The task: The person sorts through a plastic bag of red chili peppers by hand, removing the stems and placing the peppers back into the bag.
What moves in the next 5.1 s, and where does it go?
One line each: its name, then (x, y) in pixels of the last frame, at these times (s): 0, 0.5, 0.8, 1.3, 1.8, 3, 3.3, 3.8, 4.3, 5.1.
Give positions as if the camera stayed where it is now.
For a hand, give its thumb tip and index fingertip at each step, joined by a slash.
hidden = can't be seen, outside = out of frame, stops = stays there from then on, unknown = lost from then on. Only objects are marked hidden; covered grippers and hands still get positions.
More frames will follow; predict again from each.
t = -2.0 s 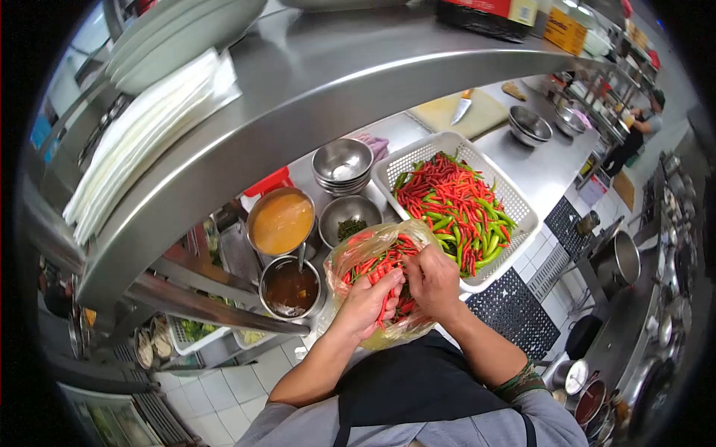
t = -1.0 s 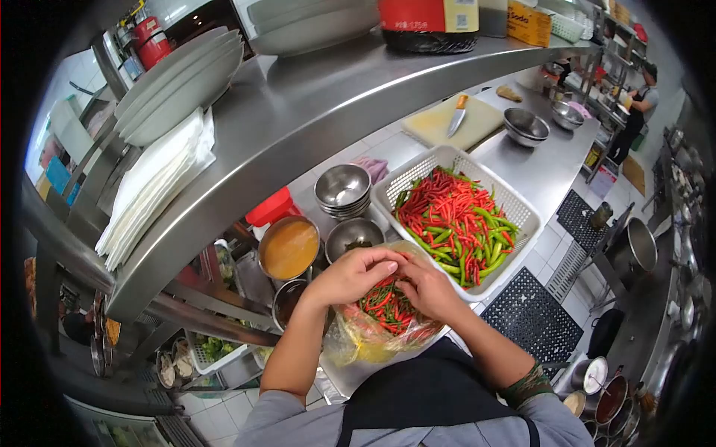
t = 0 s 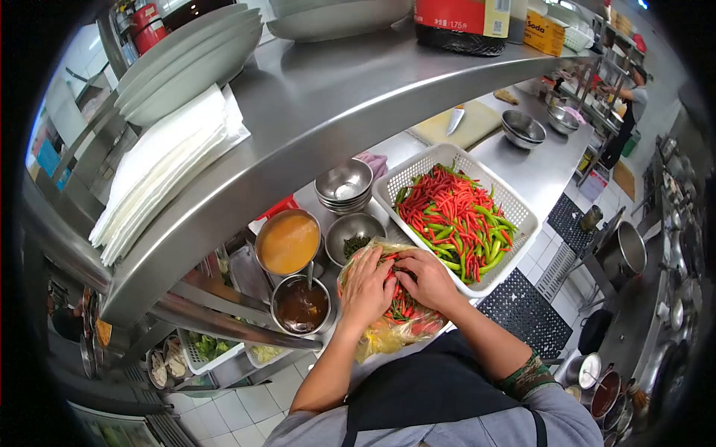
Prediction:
handful of red chilies: hidden hidden hidden hidden hidden hidden hidden (405, 303) (377, 308) (398, 313)
left hand: (392, 279)/(389, 260) (390, 275)/(387, 261) (389, 272)/(387, 262) (413, 336)/(410, 323) (404, 401)/(403, 392) (398, 353)/(397, 327) (403, 342)/(396, 319) (406, 309)/(404, 293) (388, 305)/(390, 306) (397, 306)/(405, 312)
right hand: (401, 275)/(401, 264) (402, 273)/(402, 265) (402, 273)/(402, 265) (399, 274)/(402, 265) (395, 274)/(398, 268) (390, 285)/(383, 277) (396, 282)/(394, 275) (410, 298)/(414, 297) (397, 281)/(395, 273) (408, 289)/(406, 285)

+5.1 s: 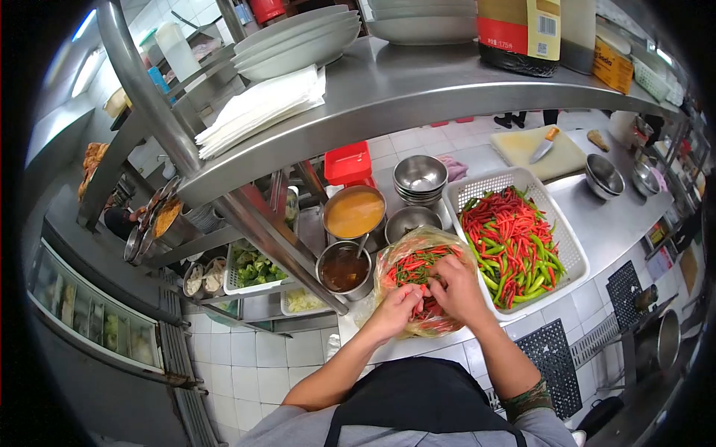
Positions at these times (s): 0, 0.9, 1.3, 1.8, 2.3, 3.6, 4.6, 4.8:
handful of red chilies: (417, 297) (410, 298) (395, 299) (385, 285) (382, 272) (403, 302) (409, 293) (409, 293)
left hand: (419, 290)/(424, 300) (416, 278)/(425, 287) (406, 277)/(409, 286) (386, 265)/(400, 273) (394, 265)/(396, 272) (411, 286)/(416, 301) (414, 268)/(416, 287) (412, 262)/(412, 281)
right hand: (434, 280)/(434, 275) (418, 273)/(422, 275) (412, 275)/(416, 275) (435, 273)/(436, 261) (422, 289)/(422, 279) (417, 278)/(423, 283) (418, 270)/(429, 274) (428, 261)/(437, 260)

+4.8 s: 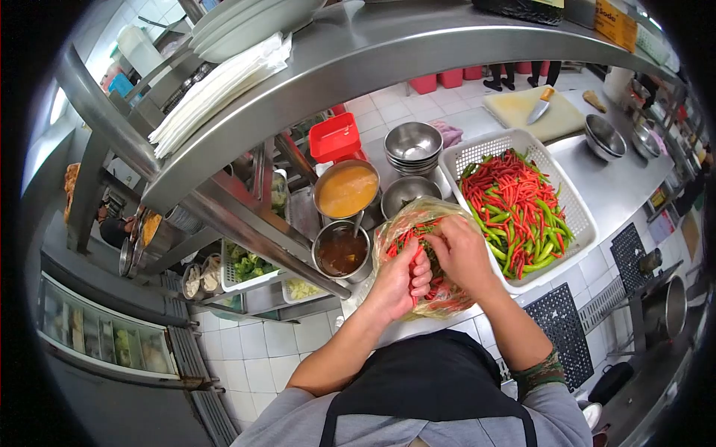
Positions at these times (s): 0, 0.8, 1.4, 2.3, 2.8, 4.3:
handful of red chilies: (413, 275) (421, 269) (397, 278) (408, 272) (388, 274) (410, 296)
left hand: (414, 240)/(415, 261) (427, 245)/(435, 257) (398, 253)/(409, 254) (406, 244)/(418, 261) (383, 248)/(400, 257) (422, 278)/(426, 284)
right hand: (431, 237)/(441, 236) (435, 236)/(441, 237) (452, 257)/(453, 248) (427, 242)/(431, 239) (418, 241)/(414, 234) (429, 279)/(432, 276)

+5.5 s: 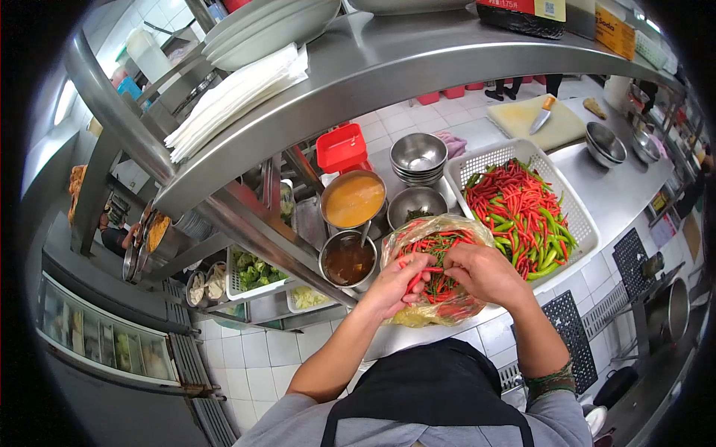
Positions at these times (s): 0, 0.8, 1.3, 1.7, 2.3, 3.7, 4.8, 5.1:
handful of red chilies: (415, 279) (505, 206) hidden hidden hidden hidden hidden hidden
handful of red chilies: hidden hidden hidden hidden hidden hidden (429, 267) (425, 248)
left hand: (423, 258)/(431, 262) (520, 177)/(524, 184) (454, 193)/(463, 189) (424, 316)/(427, 301) (426, 318)/(430, 301) (397, 207)/(394, 191) (427, 260)/(432, 272) (424, 237)/(429, 244)
right hand: (451, 273)/(453, 267) (444, 279)/(448, 275) (439, 282)/(439, 275) (464, 256)/(462, 250) (435, 267)/(431, 257) (414, 179)/(409, 174) (434, 257)/(438, 257) (457, 244)/(456, 243)

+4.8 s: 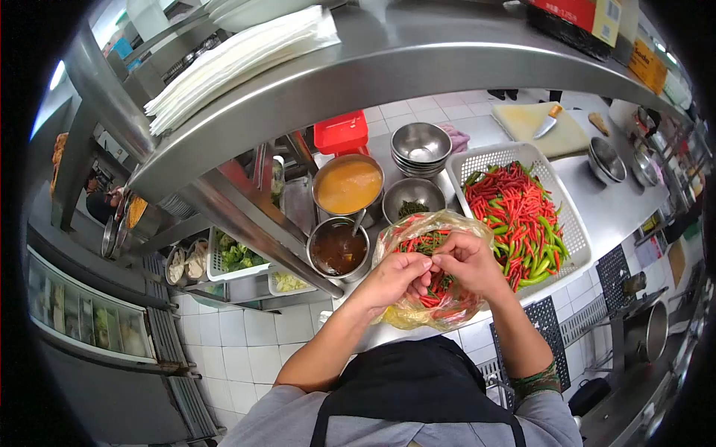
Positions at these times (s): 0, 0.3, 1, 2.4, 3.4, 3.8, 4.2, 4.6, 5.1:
handful of red chilies: (430, 268) (425, 246) (400, 270) (386, 300) (423, 297) (422, 293) (401, 283) (415, 293) (398, 289)
left hand: (428, 261)/(431, 274) (425, 235)/(429, 242) (406, 269)/(414, 273) (386, 284)/(395, 287) (421, 287)/(429, 293) (424, 276)/(431, 285) (397, 260)/(406, 268) (419, 276)/(422, 284) (403, 271)/(410, 273)
right hand: (436, 259)/(440, 259) (459, 247)/(459, 245) (463, 262)/(467, 260) (419, 267)/(415, 262) (438, 297)/(439, 289) (448, 261)/(452, 259) (442, 280)/(451, 273) (441, 284)/(445, 280) (437, 264)/(432, 254)

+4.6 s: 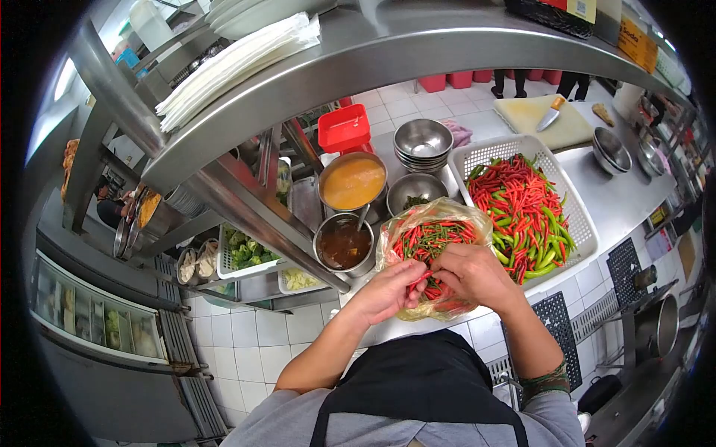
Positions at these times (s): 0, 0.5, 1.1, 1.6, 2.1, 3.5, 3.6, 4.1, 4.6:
handful of red chilies: (415, 283) (398, 278) (386, 280) (421, 278) (394, 276) (416, 278) (416, 277) (391, 272) (411, 281)
left hand: (419, 265)/(422, 273) (403, 261)/(410, 263) (385, 253)/(396, 264) (426, 256)/(429, 265) (390, 246)/(405, 257) (420, 249)/(428, 264) (421, 247)/(430, 261) (387, 244)/(403, 248) (413, 252)/(424, 256)
right hand: (441, 273)/(444, 268) (437, 254)/(432, 245) (435, 252)/(432, 243) (439, 262)/(438, 260) (447, 275)/(441, 268) (430, 248)/(442, 247) (431, 246)/(442, 243) (448, 268)/(443, 261) (429, 268)/(424, 261)

